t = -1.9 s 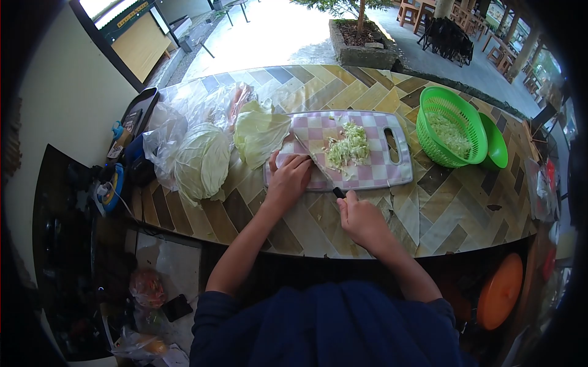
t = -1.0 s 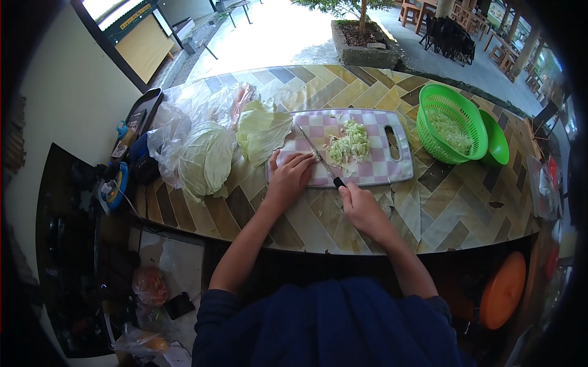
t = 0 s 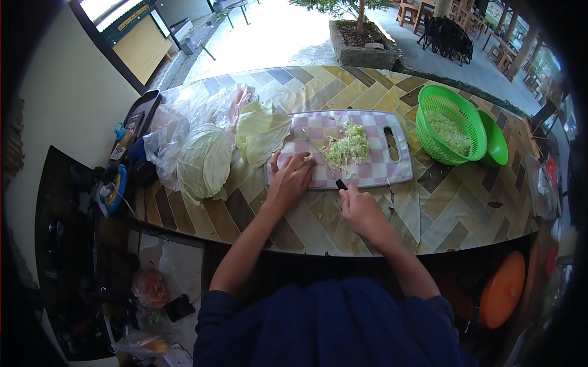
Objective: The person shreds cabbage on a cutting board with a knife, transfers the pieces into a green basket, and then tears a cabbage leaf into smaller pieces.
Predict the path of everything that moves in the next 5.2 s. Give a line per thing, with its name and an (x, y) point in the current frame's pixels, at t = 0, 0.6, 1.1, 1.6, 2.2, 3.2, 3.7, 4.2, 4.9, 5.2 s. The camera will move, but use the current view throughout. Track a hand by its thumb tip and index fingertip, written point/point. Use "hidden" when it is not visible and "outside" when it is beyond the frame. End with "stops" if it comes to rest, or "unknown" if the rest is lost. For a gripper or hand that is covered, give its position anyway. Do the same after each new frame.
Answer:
kitchen knife with wooden handle: (329, 168) (326, 175) (322, 170) (333, 169) (329, 172) (328, 173) (321, 163) (329, 167) (317, 160) (326, 165)
right hand: (341, 191)/(349, 196) (339, 199)/(348, 206) (335, 191)/(343, 198) (346, 193)/(353, 200) (341, 195)/(348, 202) (340, 197)/(348, 203) (330, 186)/(340, 192) (341, 189)/(347, 198) (326, 182)/(335, 189) (340, 189)/(344, 182)

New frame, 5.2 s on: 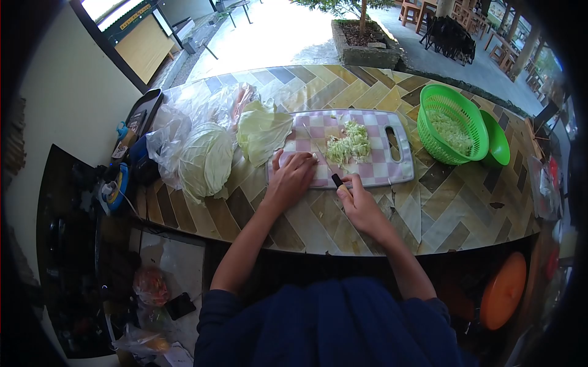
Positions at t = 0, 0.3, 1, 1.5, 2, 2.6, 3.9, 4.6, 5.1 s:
kitchen knife with wooden handle: (327, 164) (325, 172) (322, 168) (324, 172) (314, 163) (320, 170) (352, 161) (357, 171) (361, 167)
left hand: (311, 171)/(314, 161) (312, 172)/(314, 162) (310, 173)/(312, 162) (311, 174)/(313, 163) (310, 174)/(311, 164) (310, 174)/(311, 164) (337, 149)/(327, 138) (322, 125)/(315, 110) (315, 144)/(311, 128)
right hand: (341, 188)/(345, 181) (340, 199)/(339, 184) (334, 195)/(333, 179) (337, 200)/(335, 183) (325, 192)/(325, 175) (336, 200)/(334, 182) (365, 200)/(368, 178) (376, 204)/(376, 186) (383, 191)/(381, 179)

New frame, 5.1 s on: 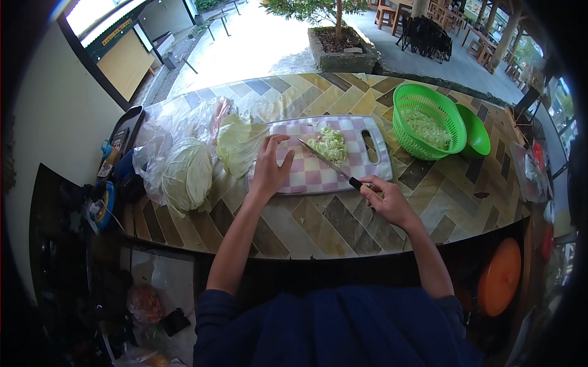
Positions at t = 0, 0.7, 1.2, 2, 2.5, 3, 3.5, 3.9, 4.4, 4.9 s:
kitchen knife with wooden handle: (338, 171) (361, 146) (355, 164) (385, 155) (466, 129) (462, 127) (469, 129) (452, 126) (353, 181) (369, 153)
pile of shredded cabbage: (328, 147) (331, 146) (331, 145) (328, 132) (425, 99) (324, 154) stops
left hand: (291, 152)/(286, 137) (338, 155)/(319, 131) (339, 150)/(323, 130) (357, 140)/(334, 119) (445, 107)/(432, 82) (437, 136)/(427, 124) (433, 117)/(430, 110) (421, 118)/(418, 108) (289, 147)/(285, 135) (326, 162)/(305, 138)
right hand: (361, 193)/(359, 181) (380, 165)/(383, 159) (375, 179)/(372, 179) (410, 167)/(402, 170) (483, 148)/(477, 146) (479, 150)/(477, 140) (484, 153)/(483, 144) (471, 155)/(466, 148) (385, 197)/(380, 183) (388, 180)/(387, 166)

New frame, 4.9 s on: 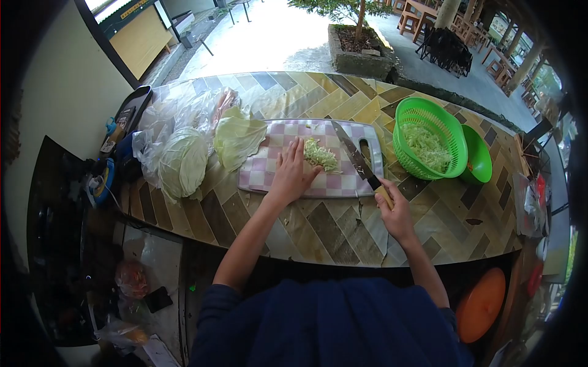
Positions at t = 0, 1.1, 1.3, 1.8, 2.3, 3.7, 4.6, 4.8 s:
kitchen knife with wooden handle: (362, 165) (352, 181) (378, 166) (467, 156) (474, 157) (465, 151) (476, 158) (464, 153)
pile of shredded cabbage: (318, 155) (326, 151) (344, 131) (312, 153) stops
left hand: (318, 167)/(300, 140) (334, 161)/(315, 138) (359, 142)/(337, 115) (442, 135)/(431, 106) (429, 145)/(429, 125) (380, 139)/(378, 136) (426, 152)/(423, 143) (430, 149)/(430, 139)
right hand: (377, 195)/(379, 180) (370, 209)/(366, 194) (398, 199)/(392, 180) (478, 188)/(479, 171) (483, 188)/(485, 169) (475, 183)/(475, 165) (482, 191)/(484, 174) (473, 186)/(473, 169)

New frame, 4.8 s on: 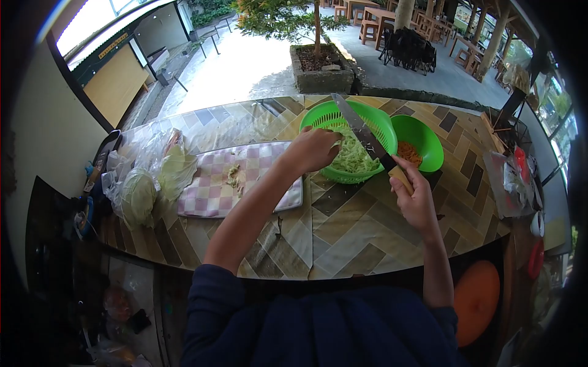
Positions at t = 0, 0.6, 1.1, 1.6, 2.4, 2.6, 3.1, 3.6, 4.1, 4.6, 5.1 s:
kitchen knife with wooden handle: (372, 144) (248, 192) (253, 163) (268, 177) (258, 185) (255, 191) (245, 198) (242, 198) (328, 157) (381, 146) (377, 145)
pile of shredded cabbage: (234, 178) (234, 178) (234, 178) (237, 177) (234, 178) (236, 178) (235, 178) (238, 176) (310, 119) (356, 151) hidden
left hand: (338, 150)/(340, 140) (205, 177)/(203, 171) (205, 178)/(204, 172) (227, 173)/(226, 163) (220, 178)/(221, 172) (227, 187)/(227, 177) (245, 188)/(226, 173) (246, 184)/(225, 168) (322, 134)/(294, 107) (352, 146)/(344, 143) (352, 166)/(340, 161)
right hand: (392, 179)/(392, 159) (283, 211)/(280, 195) (282, 184)/(278, 168) (294, 204)/(295, 188) (282, 213)/(284, 199) (277, 219)/(280, 206) (264, 224)/(267, 215) (264, 221)/(262, 216) (348, 194)/(347, 181) (403, 178)/(400, 157) (400, 173)/(400, 155)

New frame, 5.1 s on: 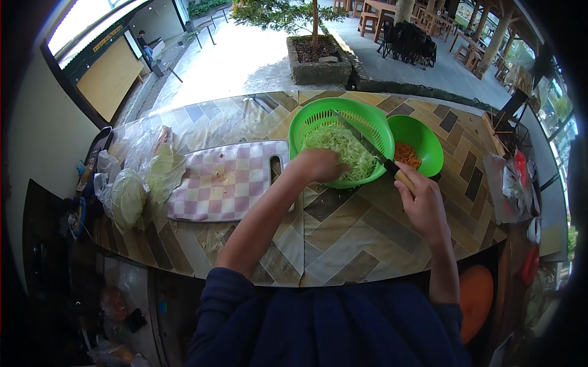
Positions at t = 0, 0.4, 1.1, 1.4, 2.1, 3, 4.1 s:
kitchen knife with wooden handle: (375, 152) (372, 156) (258, 171) (251, 170) (246, 178) stops
large loose cabbage leaf: (165, 173) (165, 173) (165, 173) (165, 173) (168, 174) (187, 169) (191, 187)
left hand: (347, 170)/(335, 163) (336, 158)/(330, 137) (225, 195)/(223, 176) (213, 200)/(212, 180) (159, 209)/(151, 190) (177, 177)/(182, 165) (184, 185)/(191, 183)
right hand: (398, 183)/(399, 163) (394, 188)/(395, 173) (287, 200)/(273, 180) (272, 201)/(267, 184) (174, 171)/(177, 158) (188, 184)/(193, 170) (191, 192)/(195, 185)

